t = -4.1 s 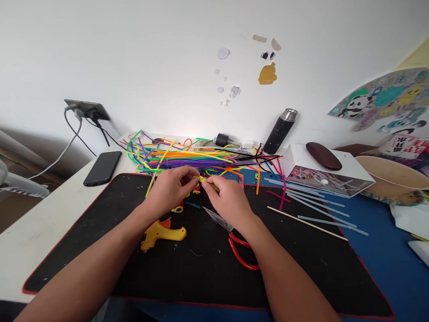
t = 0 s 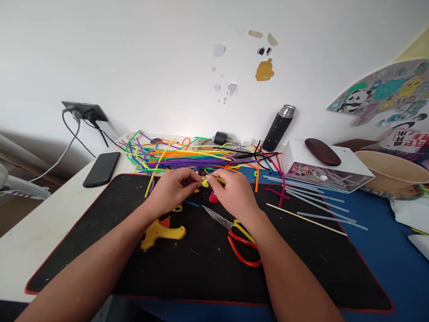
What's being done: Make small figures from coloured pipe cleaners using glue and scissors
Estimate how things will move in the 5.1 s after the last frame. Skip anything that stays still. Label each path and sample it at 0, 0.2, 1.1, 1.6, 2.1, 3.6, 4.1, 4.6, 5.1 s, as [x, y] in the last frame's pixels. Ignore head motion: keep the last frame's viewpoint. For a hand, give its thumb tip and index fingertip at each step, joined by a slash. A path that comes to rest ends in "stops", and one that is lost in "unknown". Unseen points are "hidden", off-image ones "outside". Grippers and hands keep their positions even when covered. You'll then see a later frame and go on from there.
left hand: [201, 183]/[202, 184] [202, 181]/[200, 180] [201, 182]/[205, 184] [203, 183]/[203, 181] [198, 177]/[195, 174] [199, 183]/[200, 186] [200, 177]/[193, 175] [192, 175]/[193, 176] [197, 181]/[199, 185]
right hand: [208, 176]/[208, 182] [209, 173]/[208, 185] [206, 180]/[207, 190] [209, 175]/[209, 184] [199, 185]/[201, 197] [208, 177]/[207, 181] [198, 181]/[204, 197] [195, 190]/[201, 206] [206, 180]/[210, 192]

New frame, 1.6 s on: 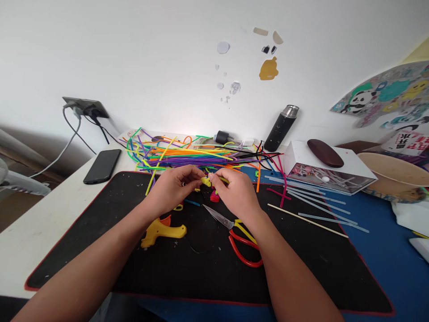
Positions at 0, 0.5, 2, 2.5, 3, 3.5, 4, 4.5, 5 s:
small coiled yellow pipe cleaner piece: [206, 182] [203, 177] [206, 183] [204, 177] [201, 176] [205, 180] [209, 185] [204, 179] [202, 174]
left hand: [205, 182]/[206, 180] [200, 176]/[197, 173] [201, 182]/[202, 185] [202, 176]/[195, 174] [195, 174]/[195, 175] [199, 180]/[201, 184] [203, 185]/[203, 188] [200, 177]/[198, 178] [196, 174]/[194, 175]
right hand: [211, 174]/[211, 183] [201, 184]/[203, 197] [210, 176]/[209, 180] [200, 180]/[206, 196] [197, 189]/[203, 206] [209, 179]/[211, 192] [211, 174]/[213, 187] [207, 177]/[209, 193] [195, 186]/[197, 200]

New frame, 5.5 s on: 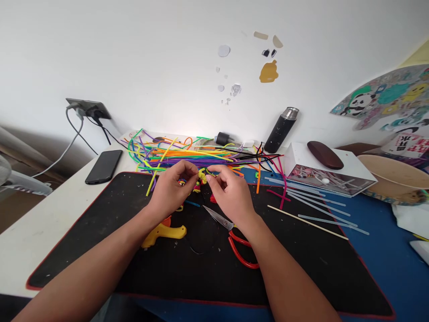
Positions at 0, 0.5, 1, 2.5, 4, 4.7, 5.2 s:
left hand: [198, 176]/[196, 176] [203, 179]/[199, 176] [206, 182]/[199, 177] [201, 179]/[200, 178] [202, 178]/[198, 177] [205, 187]/[207, 176] [207, 182]/[201, 178]
right hand: [207, 177]/[205, 172] [204, 181]/[201, 177] [205, 182]/[202, 183] [202, 180]/[199, 182] [203, 176]/[202, 180] [203, 177]/[202, 183] [203, 176]/[203, 177]

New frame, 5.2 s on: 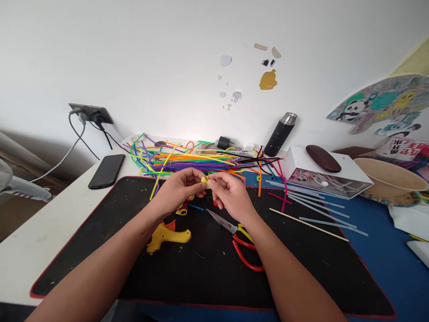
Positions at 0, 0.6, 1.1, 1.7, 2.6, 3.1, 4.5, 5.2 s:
right hand: [208, 180]/[207, 181] [206, 183]/[207, 186] [205, 184]/[208, 186] [203, 184]/[205, 186] [205, 191]/[204, 189] [208, 188]/[204, 189] [207, 180]/[209, 187] [205, 181]/[210, 189]

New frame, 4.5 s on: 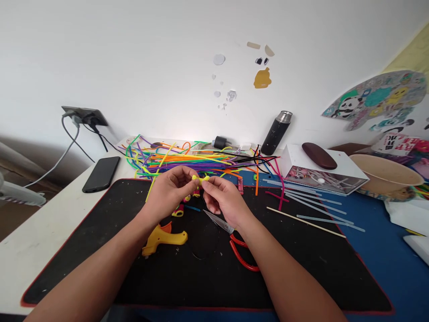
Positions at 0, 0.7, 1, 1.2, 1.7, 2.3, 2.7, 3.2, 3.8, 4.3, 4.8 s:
small coiled yellow pipe cleaner piece: [200, 179] [200, 182] [201, 181] [202, 180] [202, 180] [199, 179] [154, 146] [163, 149] [118, 137] [105, 134] [90, 133]
long yellow pipe cleaner: [158, 170] [158, 170] [158, 170] [158, 170] [158, 170] [158, 170] [158, 170] [158, 170] [158, 170] [158, 165] [164, 150]
left hand: [203, 181]/[197, 180] [208, 188]/[198, 184] [208, 185]/[200, 185] [205, 184]/[201, 184] [207, 184]/[201, 185] [200, 178]/[196, 180] [157, 149]/[154, 150] [165, 152]/[162, 155] [122, 138]/[119, 144] [107, 135]/[106, 141] [100, 135]/[97, 141]
right hand: [201, 180]/[204, 188] [199, 181]/[206, 189] [201, 181]/[209, 188] [202, 179]/[210, 188] [203, 180]/[211, 188] [204, 178]/[206, 184] [239, 157]/[237, 166] [219, 167]/[220, 173] [185, 178]/[184, 178] [153, 184]/[153, 187] [153, 123]/[158, 130]

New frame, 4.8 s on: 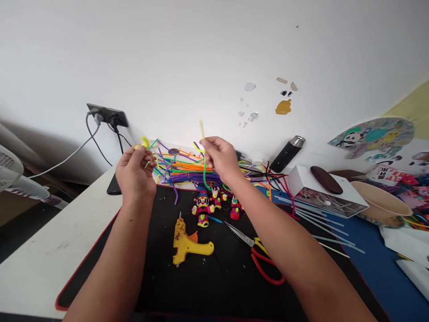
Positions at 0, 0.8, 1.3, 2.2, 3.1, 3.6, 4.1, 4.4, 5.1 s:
small coiled yellow pipe cleaner piece: [144, 144] [165, 147] [216, 173] [230, 189] [229, 190] [226, 189] [226, 190] [227, 197] [236, 204]
long yellow pipe cleaner: [204, 165] [253, 193] [256, 224] [252, 231] [249, 235] [246, 240] [243, 241] [248, 238] [260, 241]
left hand: [152, 147]/[147, 151] [172, 151]/[169, 154] [217, 175]/[210, 177] [236, 192]/[232, 186] [235, 191]/[228, 190] [233, 190]/[226, 189] [227, 190]/[224, 190] [226, 198]/[227, 200] [243, 207]/[234, 205]
right hand: [200, 141]/[201, 147] [274, 166]/[267, 173] [246, 186]/[243, 198] [238, 198]/[233, 200] [233, 200]/[228, 203] [227, 205]/[222, 203] [226, 207]/[221, 205] [233, 203]/[227, 205] [233, 202]/[230, 211]

